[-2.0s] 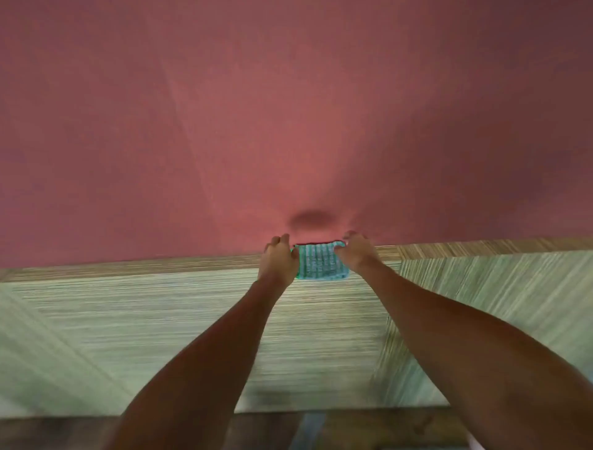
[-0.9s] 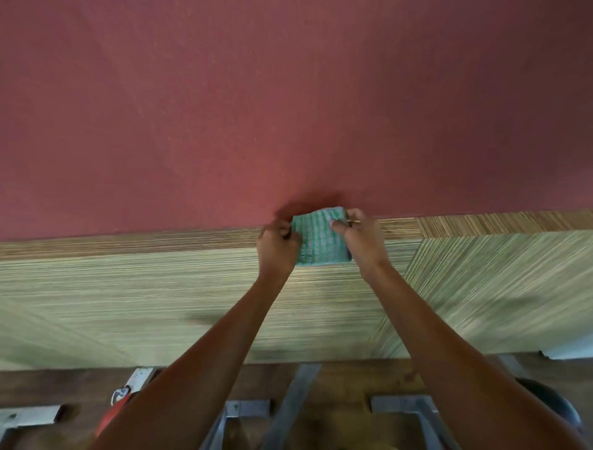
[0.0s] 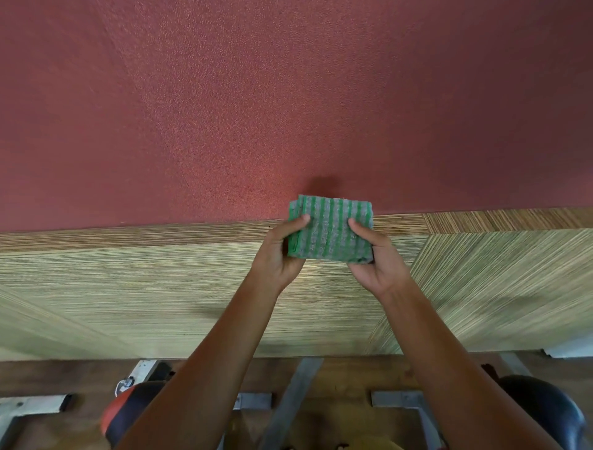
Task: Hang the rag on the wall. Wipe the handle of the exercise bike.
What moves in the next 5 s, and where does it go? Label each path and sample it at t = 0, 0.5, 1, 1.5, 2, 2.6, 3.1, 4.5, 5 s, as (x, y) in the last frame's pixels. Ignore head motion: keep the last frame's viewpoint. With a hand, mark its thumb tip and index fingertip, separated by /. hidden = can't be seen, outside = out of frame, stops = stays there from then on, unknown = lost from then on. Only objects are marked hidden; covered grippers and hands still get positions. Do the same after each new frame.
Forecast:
green striped rag: (330, 229) (327, 248) (325, 243) (314, 246) (370, 250) (472, 249) outside hidden hidden
left hand: (315, 218)/(322, 209) (313, 242)/(315, 234) (314, 210)/(336, 220) (313, 221)/(322, 226) (369, 230)/(374, 230) (470, 205)/(495, 238) outside unknown
right hand: (342, 223)/(329, 215) (339, 242)/(330, 235) (330, 210)/(308, 220) (338, 217)/(308, 223) (374, 228)/(362, 226) (488, 235)/(483, 235) outside unknown

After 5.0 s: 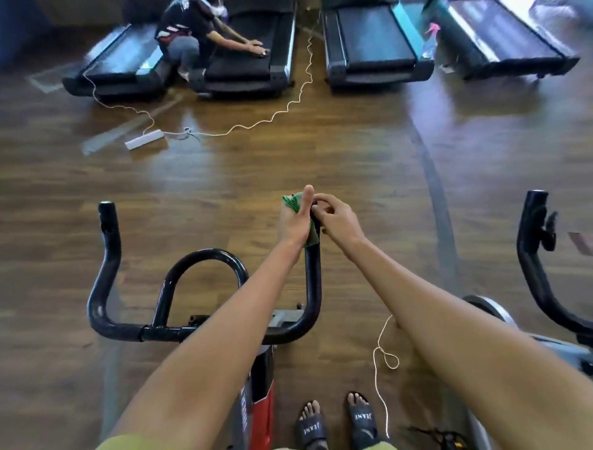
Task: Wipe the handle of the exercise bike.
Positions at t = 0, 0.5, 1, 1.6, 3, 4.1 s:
green striped rag: (298, 209) (298, 205) (298, 198) (298, 214) (297, 227) (304, 286)
left hand: (313, 188)/(314, 209) (308, 194)/(312, 201) (308, 185)/(311, 197) (309, 204)/(315, 211) (310, 217)/(317, 220) (320, 282)/(309, 285)
right hand: (311, 207)/(308, 201) (314, 205)/(309, 199) (316, 206)/(310, 200) (313, 206)/(308, 199) (314, 208)/(310, 200) (317, 260)/(314, 257)

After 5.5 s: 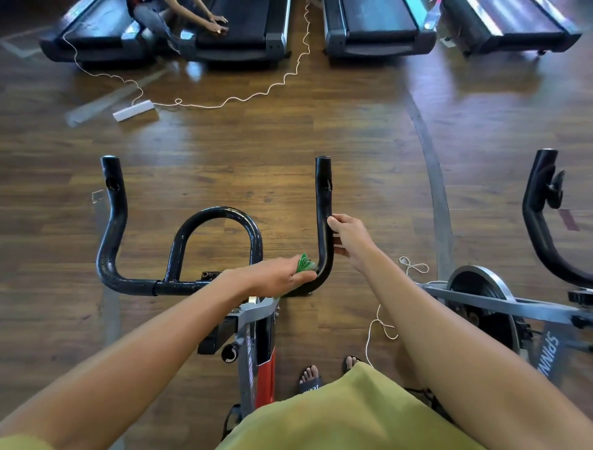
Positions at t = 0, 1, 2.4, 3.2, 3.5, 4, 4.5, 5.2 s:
green striped rag: (305, 265) (342, 198) (326, 197) (325, 250) (320, 258) (278, 287) (271, 285) (271, 282)
left hand: (317, 272)/(305, 278) (350, 182)/(328, 192) (319, 155)/(325, 161) stops
right hand: (329, 219)/(324, 219) (349, 180)/(330, 184) (315, 210)/(333, 179) (313, 260)/(333, 233) (307, 270)/(321, 241) (283, 309)/(269, 273) (282, 309)/(255, 275) (263, 304)/(262, 270)

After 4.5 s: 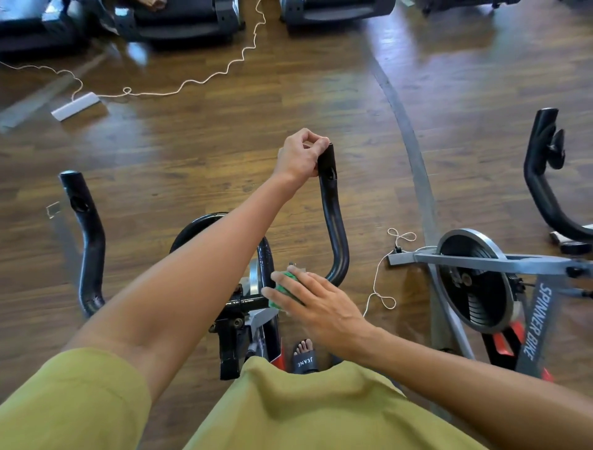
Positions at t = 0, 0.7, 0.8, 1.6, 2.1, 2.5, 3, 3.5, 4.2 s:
green striped rag: (287, 290) (288, 288) (284, 288) (346, 159) (334, 168) (339, 219) (341, 266) (319, 296) (297, 305)
right hand: (302, 313)/(270, 284) (283, 313)/(276, 277) (286, 308)/(272, 275) (340, 159)/(341, 134) (334, 140)/(323, 138) (338, 194)/(324, 200) (342, 251)/(348, 245) (331, 262)/(332, 278) (324, 265)/(289, 279)

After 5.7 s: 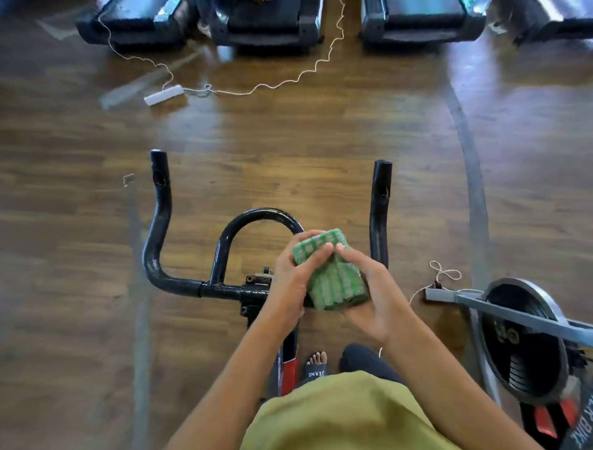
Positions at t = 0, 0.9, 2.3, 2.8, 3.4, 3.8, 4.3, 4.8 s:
green striped rag: (330, 270) (297, 260) (289, 228) (262, 208) (214, 231) (204, 263) (204, 259) (236, 241)
left hand: (332, 249)/(329, 237) (159, 261)/(162, 257) (158, 241)/(147, 245) stops
right hand: (336, 249)/(315, 247) (283, 265)/(284, 236) (280, 246)/(287, 210) (252, 217)/(257, 192) (206, 244)/(212, 228) (199, 279)/(204, 268) (197, 274)/(205, 269) (191, 272)/(209, 271)

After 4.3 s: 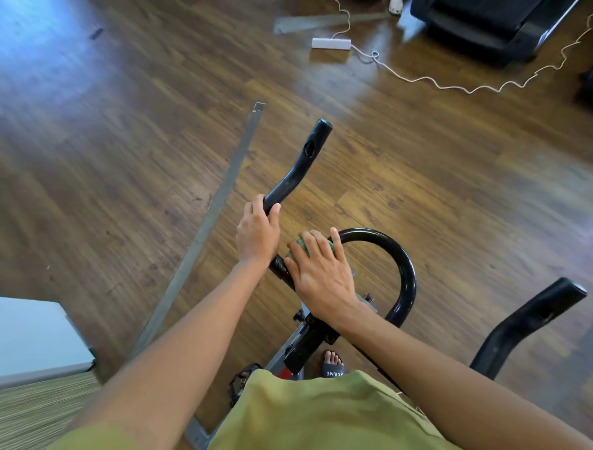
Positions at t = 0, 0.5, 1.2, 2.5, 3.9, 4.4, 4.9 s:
green striped rag: (304, 247) (341, 249) (392, 251) (390, 326) (362, 334) (365, 331) (341, 318)
right hand: (291, 258)/(298, 254) (287, 251)/(299, 257) (401, 228)/(388, 247) (414, 297)/(389, 302) (360, 365)/(348, 325) (363, 340)/(354, 304) (343, 340)/(333, 303)

